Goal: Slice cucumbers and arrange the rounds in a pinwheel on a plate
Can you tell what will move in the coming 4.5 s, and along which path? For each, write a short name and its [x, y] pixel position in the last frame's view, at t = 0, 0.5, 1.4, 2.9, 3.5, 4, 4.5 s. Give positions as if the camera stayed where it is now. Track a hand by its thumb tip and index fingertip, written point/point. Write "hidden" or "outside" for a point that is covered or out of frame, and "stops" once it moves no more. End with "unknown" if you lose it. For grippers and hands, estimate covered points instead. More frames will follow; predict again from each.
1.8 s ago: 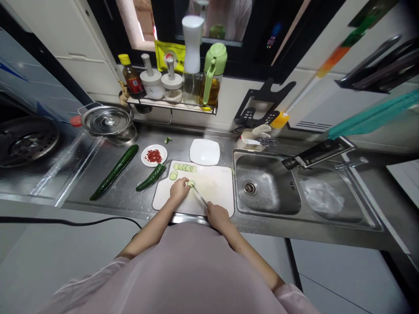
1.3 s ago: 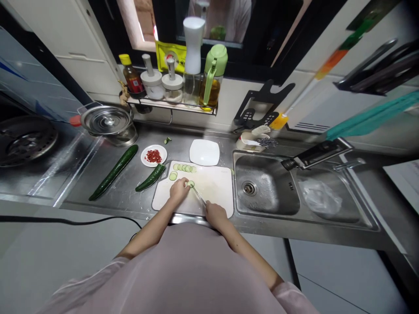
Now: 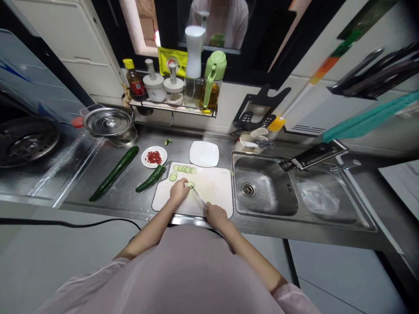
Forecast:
kitchen knife: [200, 199] [204, 202] [209, 194] [212, 193] [203, 198] [202, 197] [200, 194]
round cucumber slice: [191, 185] [191, 185] [173, 179] stops
round cucumber slice: [194, 171] [194, 171] [194, 171] [192, 182] [192, 184] stops
left hand: [188, 186]/[187, 182] [190, 186]/[188, 183] [170, 179]/[170, 177] [192, 184]/[193, 183] [188, 183]/[190, 181] stops
right hand: [209, 210]/[207, 209] [213, 215]/[212, 214] [216, 205]/[215, 207] [218, 203]/[218, 204] [210, 208]/[211, 208] [212, 207]/[209, 206] [211, 206]/[208, 204]

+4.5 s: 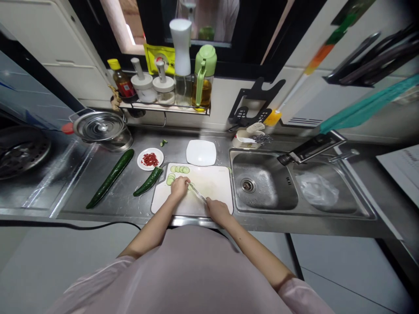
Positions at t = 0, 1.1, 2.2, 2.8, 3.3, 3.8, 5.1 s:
kitchen knife: [199, 194] [207, 201] [206, 198] [213, 198] [213, 199] [210, 197] [201, 199]
round cucumber slice: [190, 187] [193, 187] [171, 181] [169, 184] stops
round cucumber slice: [187, 170] [187, 170] [187, 170] [187, 170] [186, 172] [191, 182] [191, 186]
left hand: [186, 183]/[189, 183] [188, 186]/[192, 186] [168, 181]/[169, 179] [185, 171]/[186, 166] [186, 172]/[187, 168] [188, 185]/[188, 179] [188, 190]/[189, 184]
right hand: [210, 206]/[208, 204] [215, 212]/[215, 211] [213, 208]/[213, 210] [220, 209]/[220, 211] [220, 210]/[220, 211] [216, 208]/[216, 210] [210, 210]/[208, 209]

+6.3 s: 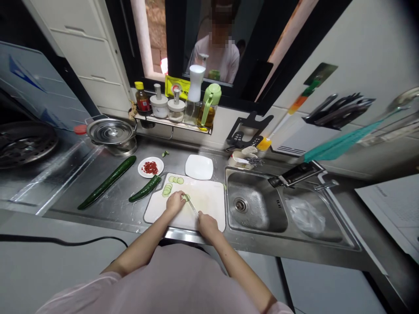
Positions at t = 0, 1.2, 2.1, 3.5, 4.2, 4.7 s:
kitchen knife: [192, 207] [203, 214] [203, 213] [203, 214] [201, 214] [196, 214]
round cucumber slice: [187, 198] [183, 197] [166, 196] hidden [165, 197] [165, 197]
round cucumber slice: [181, 181] [181, 181] [181, 181] [181, 180] [188, 199] [188, 199]
left hand: [183, 200]/[184, 195] [179, 197]/[181, 196] [161, 196]/[162, 194] [180, 180]/[182, 177] [183, 200]/[183, 200] [184, 200]/[185, 196]
right hand: [202, 219]/[199, 217] [209, 227]/[208, 226] [208, 224]/[208, 225] [208, 225]/[207, 226] [208, 225]/[207, 225] [203, 226]/[202, 227]

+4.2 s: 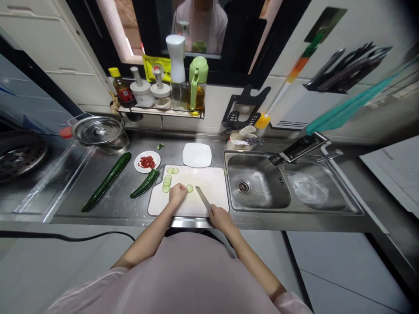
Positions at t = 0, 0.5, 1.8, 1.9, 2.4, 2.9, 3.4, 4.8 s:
kitchen knife: [204, 201] [199, 202] [196, 199] [196, 199] [195, 198] [196, 198] [199, 204] [212, 194]
right hand: [211, 211]/[211, 211] [207, 213]/[206, 213] [205, 211]/[202, 209] [205, 211]/[202, 209] [204, 209]/[202, 208] [205, 211]/[203, 209] [209, 216]/[206, 214] [218, 206]/[218, 204]

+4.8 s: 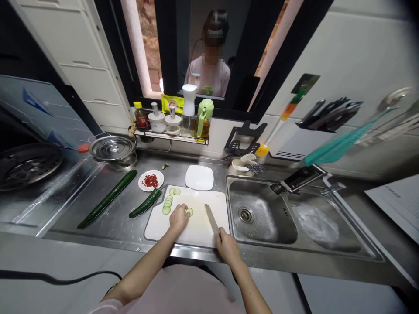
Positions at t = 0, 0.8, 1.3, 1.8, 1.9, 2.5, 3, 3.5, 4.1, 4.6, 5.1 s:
kitchen knife: [212, 220] [211, 213] [210, 213] [211, 213] [210, 213] [211, 212] [211, 213] [209, 214] [196, 223] [194, 220] [193, 219]
round cucumber slice: [190, 211] [167, 212] [166, 209] hidden hidden hidden hidden hidden hidden hidden hidden
round cucumber slice: [177, 192] [177, 192] [177, 192] [177, 191] [177, 192] [178, 191] [184, 197] [186, 209] stops
left hand: [187, 212]/[187, 209] [166, 211]/[165, 209] [164, 209]/[164, 204] [176, 193]/[173, 190] [176, 193]/[173, 190] [177, 194]/[175, 190] [182, 196]/[184, 193] [185, 201]/[189, 200] [181, 207]/[184, 206] stops
right hand: [218, 235]/[218, 232] [216, 226]/[217, 225] [216, 226]/[216, 226] [217, 227]/[216, 226] [217, 227]/[216, 227] [217, 227]/[216, 227] [217, 227]/[216, 226] [215, 227]/[215, 228] [206, 235]/[205, 235] [205, 233]/[203, 232] [206, 232]/[202, 231]

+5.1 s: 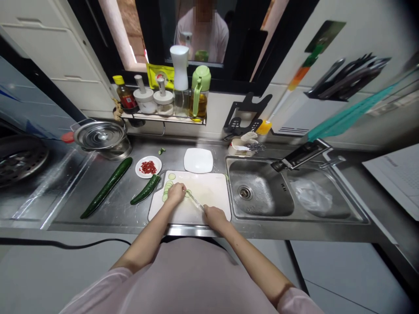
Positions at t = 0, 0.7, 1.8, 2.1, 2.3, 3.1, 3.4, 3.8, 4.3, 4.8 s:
kitchen knife: [195, 201] [196, 202] [202, 207] [202, 207] [202, 207] [203, 207] [203, 206] [203, 207] [204, 208] [204, 204]
round cucumber slice: [188, 194] [188, 194] [188, 194] [188, 195] [187, 197] [165, 196] hidden hidden hidden hidden
round cucumber slice: [172, 176] [172, 176] [172, 176] [172, 176] [172, 176] [172, 176] [172, 176] [173, 175] [177, 175] [189, 191]
left hand: [184, 191]/[185, 190] [184, 192]/[185, 190] [183, 192]/[186, 190] [183, 193]/[187, 192] [183, 198]/[186, 196] [165, 195]/[164, 188] [171, 183]/[168, 175] [170, 176]/[170, 172] [176, 175]/[177, 174] [185, 187]/[187, 185]
right hand: [208, 213]/[205, 211] [208, 212]/[205, 211] [211, 219]/[210, 219] stops

